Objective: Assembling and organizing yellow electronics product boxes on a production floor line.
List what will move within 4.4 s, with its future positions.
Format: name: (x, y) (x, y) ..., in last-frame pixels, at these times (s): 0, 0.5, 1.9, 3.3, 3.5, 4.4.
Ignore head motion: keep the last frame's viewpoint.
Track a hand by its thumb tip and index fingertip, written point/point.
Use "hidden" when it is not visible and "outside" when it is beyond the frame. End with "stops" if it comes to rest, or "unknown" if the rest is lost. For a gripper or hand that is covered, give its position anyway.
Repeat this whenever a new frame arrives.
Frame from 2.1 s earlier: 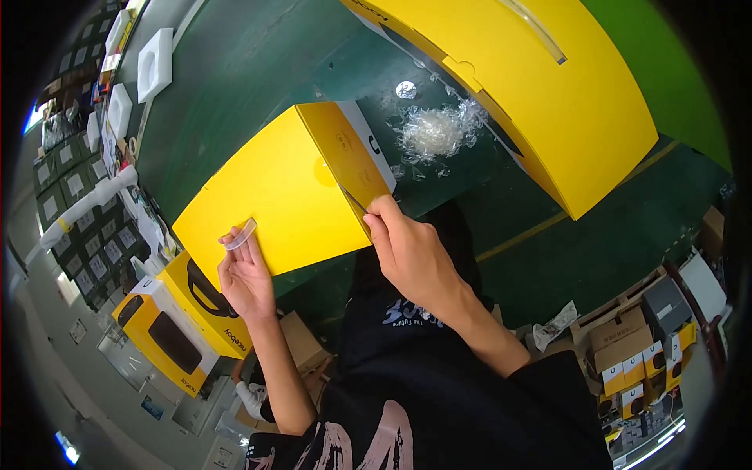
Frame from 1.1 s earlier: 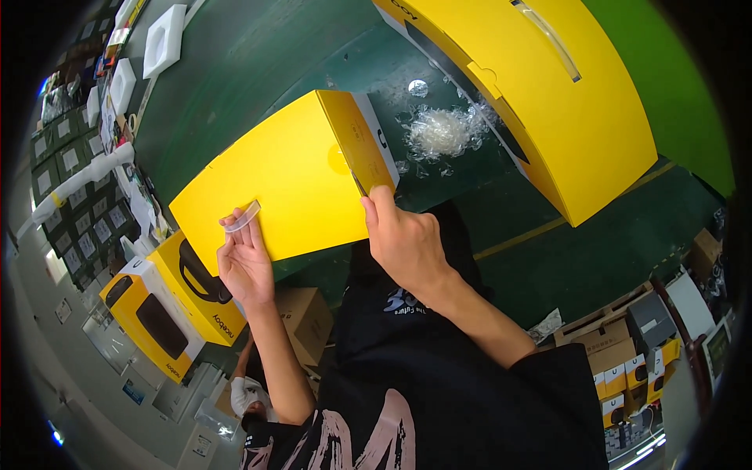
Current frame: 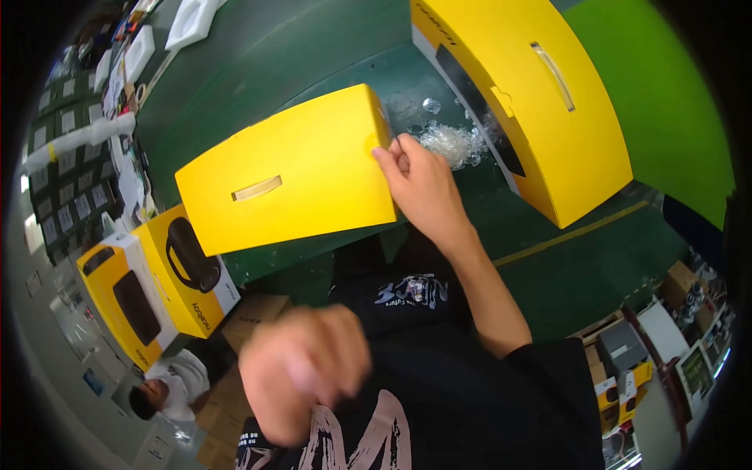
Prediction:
thin metal blade tool: (392, 134) (405, 132) (374, 157) (420, 130) (436, 120) (426, 130)
left hand: (287, 347)/(315, 376) (257, 406)/(277, 388) (335, 170)/(327, 143) (339, 170)/(330, 142) (341, 171)/(333, 142) unknown
right hand: (379, 152)/(399, 164) (390, 145)/(404, 160) (403, 156)/(403, 154) (395, 131)/(409, 138) (404, 131)/(410, 141) (398, 128)/(405, 129)

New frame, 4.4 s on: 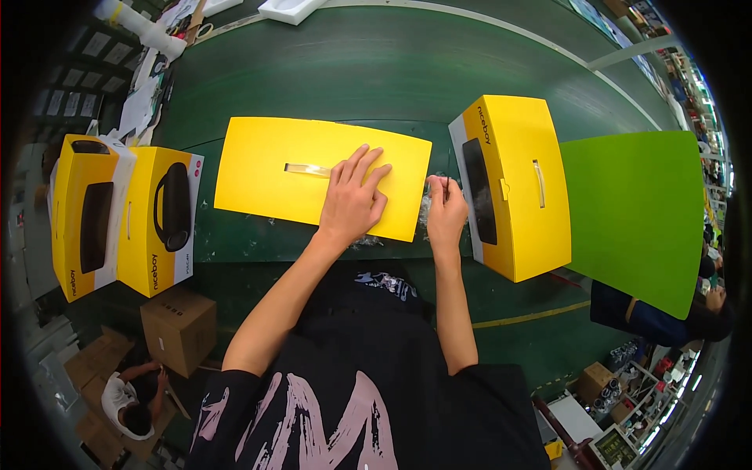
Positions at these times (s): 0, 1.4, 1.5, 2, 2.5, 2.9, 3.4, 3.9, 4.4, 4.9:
yellow speaker box with handle: (323, 174) (323, 174) (323, 174) (319, 174) (323, 93) (343, 48) (391, 49) stops
yellow speaker box with handle: (90, 217) (90, 217) (90, 217) (90, 217) (90, 217) (90, 217) (90, 217) (92, 205) (103, 213) (248, 210)
thin metal blade tool: (448, 188) (443, 205) (444, 195) hidden hidden hidden (327, 141) hidden hidden hidden
right hand: (431, 179)/(432, 182) (442, 210)/(445, 217) (441, 200)/(445, 204) (443, 203)/(444, 203) (445, 228)/(447, 214) (433, 237)/(437, 219) (311, 149)/(316, 160) (102, 124)/(105, 124) (146, 106)/(150, 109) (394, 180)/(388, 176)

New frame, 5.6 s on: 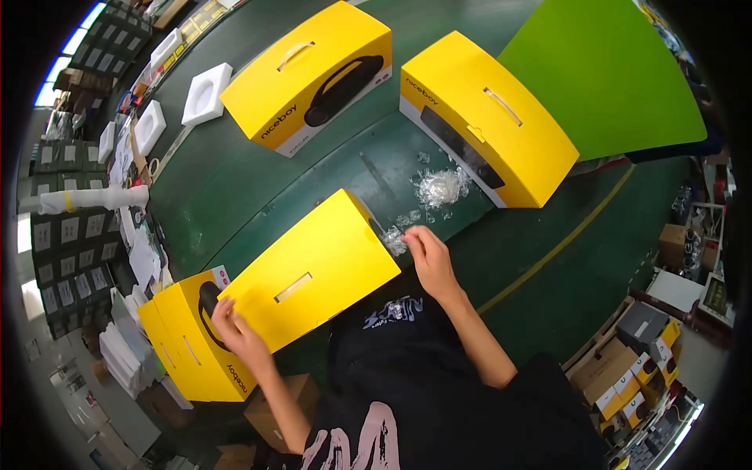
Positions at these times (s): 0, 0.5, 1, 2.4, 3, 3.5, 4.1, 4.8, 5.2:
yellow speaker box with handle: (308, 273) (313, 267) (312, 269) (300, 280) (300, 280) (300, 280) (300, 280) (345, 247) (327, 267)
thin metal blade tool: (398, 230) (389, 257) (388, 248) (370, 260) (376, 251) (352, 277) hidden hidden hidden
left hand: (235, 311)/(231, 303) (296, 265)/(294, 273) (296, 268)/(294, 276) (319, 233)/(318, 235) (364, 259)/(359, 261) (336, 284)/(338, 276) (252, 321)/(261, 314) (254, 309)/(265, 296) (255, 296)/(270, 281)
right hand: (406, 236)/(409, 233) (397, 264)/(403, 267) (396, 255)/(402, 264) (388, 257)/(398, 269) (372, 264)/(379, 272) (348, 285)/(343, 283) (327, 274)/(323, 271) (389, 168)/(393, 174) (378, 167)/(383, 182)

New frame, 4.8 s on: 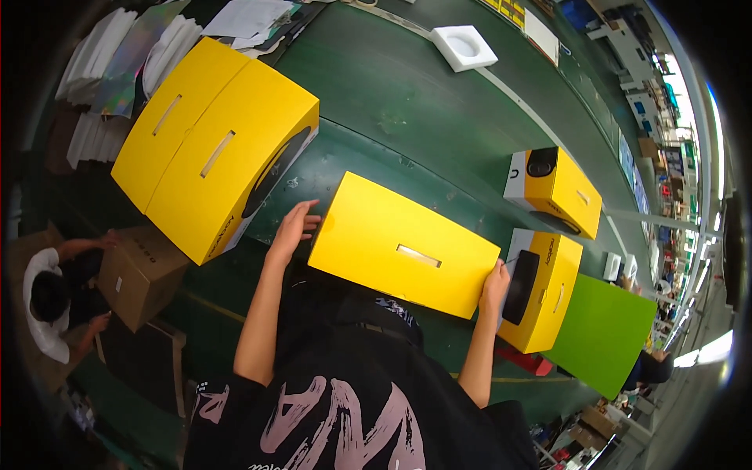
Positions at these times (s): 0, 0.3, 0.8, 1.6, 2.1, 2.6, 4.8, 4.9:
yellow speaker box with handle: (405, 249) (403, 253) (440, 233) (452, 233) (452, 233) (452, 233) (447, 229) (445, 230)
thin metal blade tool: hidden hidden (471, 127) hidden hidden hidden (453, 212) (447, 212)
left hand: (312, 203)/(321, 203) (334, 200)/(355, 206) (384, 323)/(392, 316) (609, 327)/(595, 343) (627, 344)/(611, 353) (620, 350)/(609, 355) (453, 222)/(460, 217) (450, 223)/(457, 217)
right hand: (499, 258)/(489, 259) (499, 253)/(486, 258) (472, 135)/(477, 135) (445, 322)/(435, 322) (441, 315)/(433, 315) (439, 312)/(430, 314) (450, 223)/(456, 235) (448, 223)/(452, 234)

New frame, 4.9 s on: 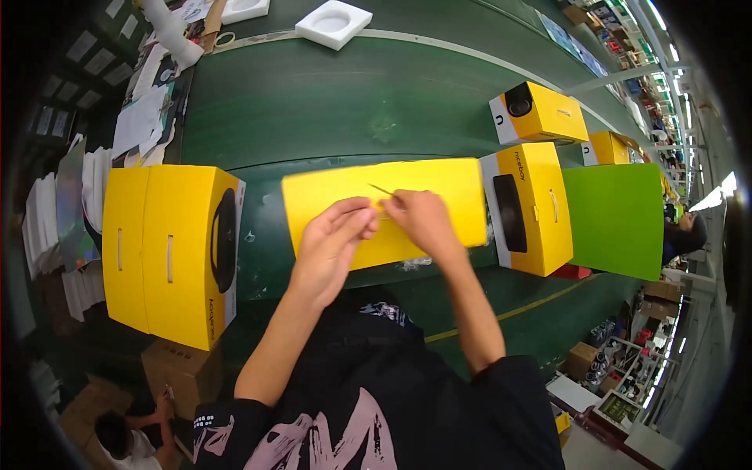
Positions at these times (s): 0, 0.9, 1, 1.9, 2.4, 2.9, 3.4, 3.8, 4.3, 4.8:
yellow speaker box with handle: (385, 211) (436, 207) (436, 207) (423, 218) (422, 216) (423, 214) (421, 213) (417, 215) (412, 215) (405, 216)
thin metal blade tool: (383, 192) hidden hidden (474, 238) (464, 232) (464, 234) (462, 231) (463, 226) (463, 219) (464, 213)
left hand: (364, 215)/(373, 203) (446, 212)/(443, 199) (405, 205)/(402, 195) (380, 205)/(372, 215) (377, 203)/(369, 211) (379, 204)/(373, 215) (379, 206)/(373, 217) (377, 207)/(372, 217) (384, 205)/(377, 216) (392, 204)/(385, 217)
right hand: (387, 202)/(401, 207) (672, 350)/(660, 326) (546, 189)/(534, 181) (478, 247)/(476, 241) (467, 243)/(468, 240) (468, 245)/(465, 243) (465, 241)/(464, 238) (489, 236)/(486, 235) (460, 209)/(452, 230) (461, 211)/(461, 225)

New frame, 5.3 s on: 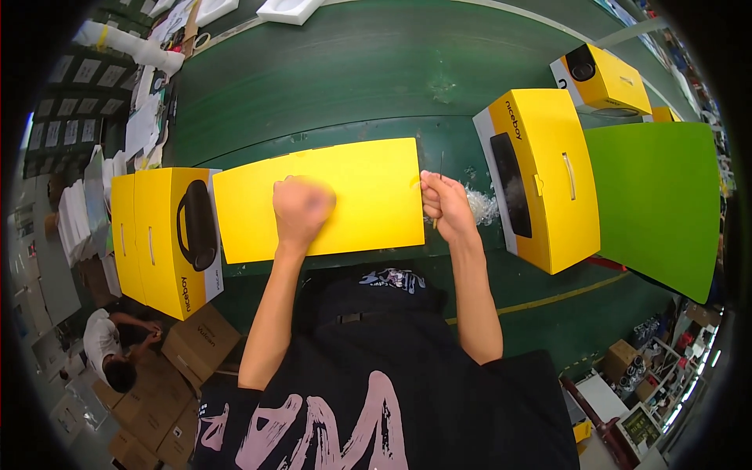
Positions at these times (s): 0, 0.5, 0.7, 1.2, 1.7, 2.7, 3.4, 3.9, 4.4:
yellow speaker box with handle: (320, 197) (323, 197) (310, 177) (300, 84) (328, 56) stops
yellow speaker box with handle: (176, 241) (176, 241) (176, 241) (176, 241) (176, 241) (164, 244) (244, 222) (332, 196) (351, 198)
left hand: (322, 188)/(317, 199) (329, 183)/(318, 207) (282, 154)/(286, 180) (248, 54)/(265, 54) (256, 81)/(274, 79) (175, 289)/(180, 273) (210, 256)/(220, 242) (219, 196)/(216, 185) (316, 187)/(312, 187)
right hand: (424, 173)/(428, 188) (470, 198)/(475, 202) (466, 201)/(472, 209) (464, 210)/(466, 216) (463, 212)/(466, 218) (170, 175)/(185, 164) (329, 172)/(346, 166) (459, 247)/(468, 243) (440, 227)/(443, 227)

